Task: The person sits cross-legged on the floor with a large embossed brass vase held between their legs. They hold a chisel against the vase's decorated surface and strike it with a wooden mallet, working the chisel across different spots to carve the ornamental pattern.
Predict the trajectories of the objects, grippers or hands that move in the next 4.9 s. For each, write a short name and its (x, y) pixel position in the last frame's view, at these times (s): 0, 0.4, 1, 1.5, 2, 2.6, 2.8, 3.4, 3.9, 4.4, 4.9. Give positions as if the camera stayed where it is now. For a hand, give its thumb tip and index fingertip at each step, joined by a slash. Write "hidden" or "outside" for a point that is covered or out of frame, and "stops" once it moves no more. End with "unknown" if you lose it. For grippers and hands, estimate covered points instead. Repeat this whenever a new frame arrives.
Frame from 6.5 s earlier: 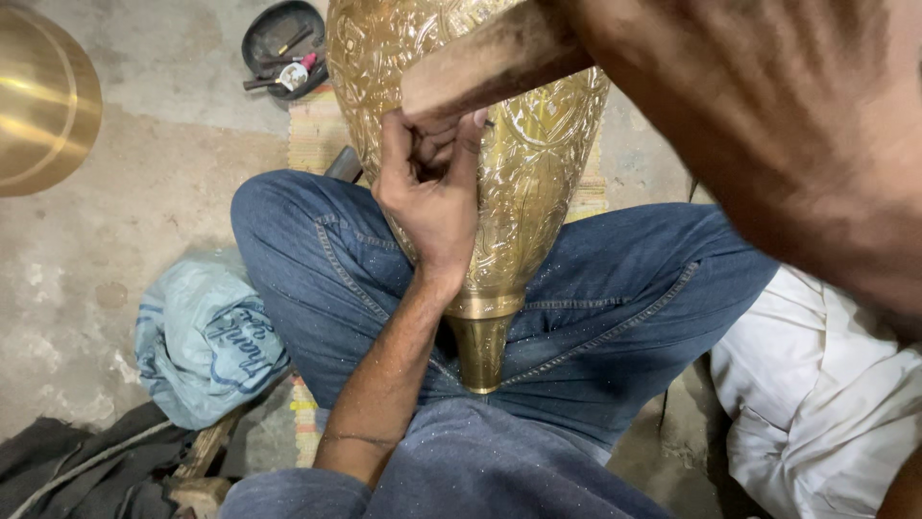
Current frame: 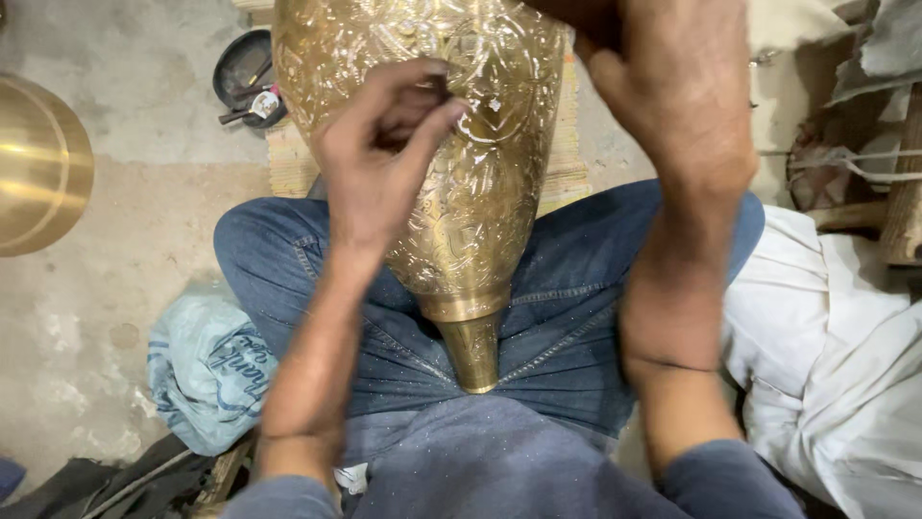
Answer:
small dark metal chisel: (444, 92) (476, 93) (480, 89) (481, 90) (487, 83) stops
wooden block mallet: (576, 12) (547, 33) (546, 43) (539, 49) (585, 64) (581, 43) (545, 39) (622, 42) (635, 42) (582, 41) (615, 49)
left hand: (449, 109)/(433, 72) (476, 120)/(477, 76) (479, 121)/(474, 83) (483, 120)/(471, 97) (482, 116)/(481, 72) (484, 114)/(485, 68) (486, 118)/(484, 75) (488, 116)/(493, 70) (493, 113)/(500, 60) stops
right hand: (586, 27)/outside (591, 74)/(588, 18) (584, 28)/(611, 27) (574, 64)/(582, 48) (579, 61)/(587, 39) (576, 54)/(581, 38) (577, 39)/(590, 16) (568, 32)/(590, 23) (600, 21)/(622, 1) (616, 34)/(631, 7) (578, 39)/(596, 45)

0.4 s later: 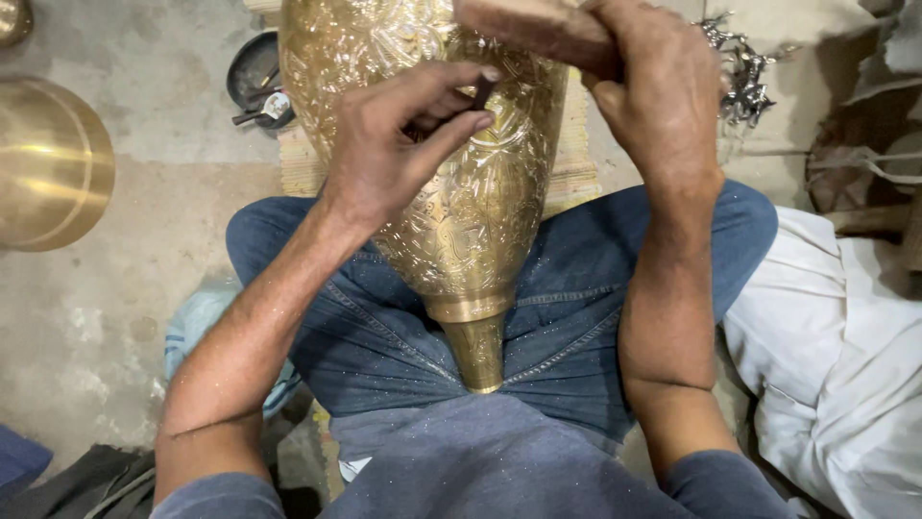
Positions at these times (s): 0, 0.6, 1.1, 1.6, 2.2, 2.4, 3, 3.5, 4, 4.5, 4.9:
small dark metal chisel: (481, 94) (486, 90) (487, 91) (493, 84) stops
wooden block mallet: (555, 32) (552, 43) (546, 48) (593, 63) (589, 42) (553, 39) (632, 40) (644, 41) (591, 39) (625, 47) (633, 47)
left hand: (481, 121)/(482, 77) (485, 122)/(480, 84) (489, 121)/(477, 98) (487, 117)/(486, 73) (489, 115)/(491, 69) (491, 119)/(490, 76) (493, 117)/(498, 71) (498, 115)/(504, 61) stops
right hand: (600, 73)/(596, 17) (591, 27)/(619, 26) (582, 64)/(589, 47) (587, 60)/(596, 38) (584, 53)/(589, 37) (585, 38)/(598, 15) (577, 31)/(599, 21) (608, 20)/outside (627, 32)/(641, 4) (588, 38)/(606, 43) (588, 36)/(615, 31)

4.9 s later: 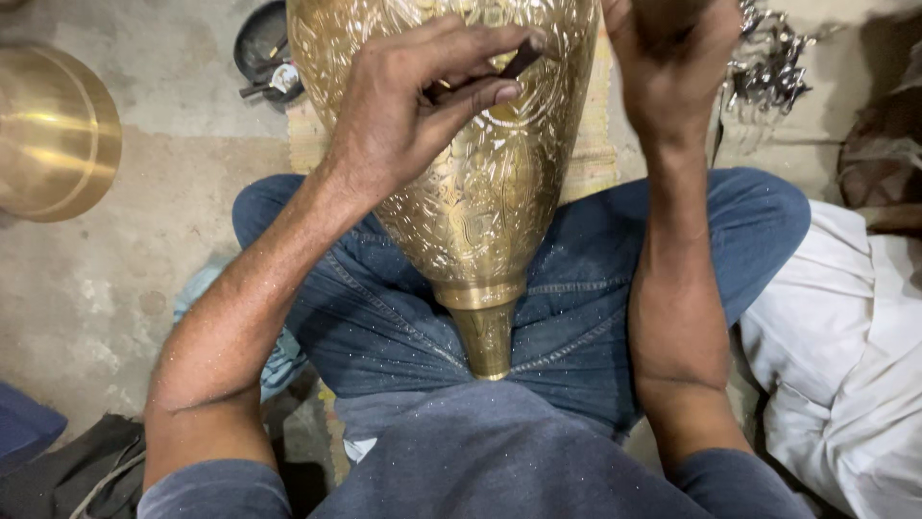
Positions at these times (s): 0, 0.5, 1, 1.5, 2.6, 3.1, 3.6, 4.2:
small dark metal chisel: (519, 62) (523, 59) (525, 59) (513, 70) (496, 46) (489, 42) (496, 40) (506, 39)
wooden block mallet: (666, 20) (674, 17) (636, 25) (583, 26) (594, 2) (661, 12) (648, 19) (657, 4)
left hand: (509, 97)/(522, 34) (513, 93)/(518, 37) (508, 90)/(521, 38) (514, 91)/(519, 47) (488, 69)/(492, 20) (485, 78)/(488, 19) (486, 76)/(495, 17) (498, 74)/(504, 20)
right hand: (617, 7)/(648, 2) (622, 1)/(629, 11) (592, 4)/(617, 8) (607, 19)/outside (607, 17)/outside outside (594, 19)/(625, 1) (609, 9)/outside

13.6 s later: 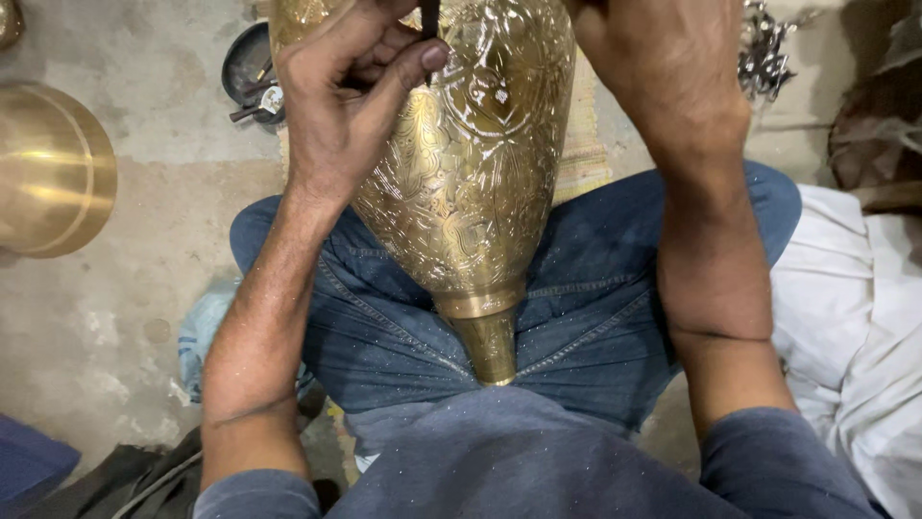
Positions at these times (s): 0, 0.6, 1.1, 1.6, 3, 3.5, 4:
large embossed brass vase: (449, 151) (449, 151) (449, 151) (452, 119) (457, 164) stops
small dark metal chisel: (429, 26) (464, 17) (361, 43) (286, 62) (432, 138) (431, 120) (363, 123)
wooden block mallet: hidden outside outside outside outside outside (591, 4)
left hand: (432, 53)/(419, 11) (466, 43)/(455, 27) (279, 17)/outside (285, 19)/(307, 32) (452, 153)/(416, 127) (448, 137)/(415, 98) (386, 124)/(356, 104)

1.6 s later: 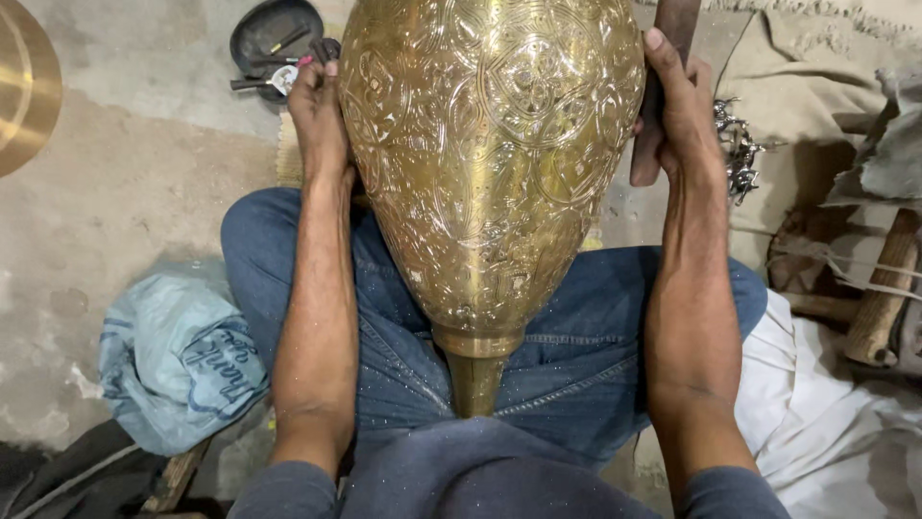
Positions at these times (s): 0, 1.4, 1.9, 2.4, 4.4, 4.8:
large embossed brass vase: (487, 159) (502, 211) stops
small dark metal chisel: (320, 52) (465, 173) (477, 160) (411, 146) (465, 171) (465, 172)
wooden block mallet: (666, 65) (586, 69) (650, 80) (628, 90) (489, 74) (487, 77)
left hand: (332, 10)/(349, 29) (480, 191)/(454, 159) (487, 178)/(468, 135) (431, 151)/(410, 126) (479, 187)/(453, 159) (479, 189)/(453, 157)
right hand: (648, 25)/(623, 68) (680, 93)/(707, 75) (659, 102)/(692, 71) (646, 115)/(659, 83) (653, 75)/(661, 63) (638, 85)/(647, 75)

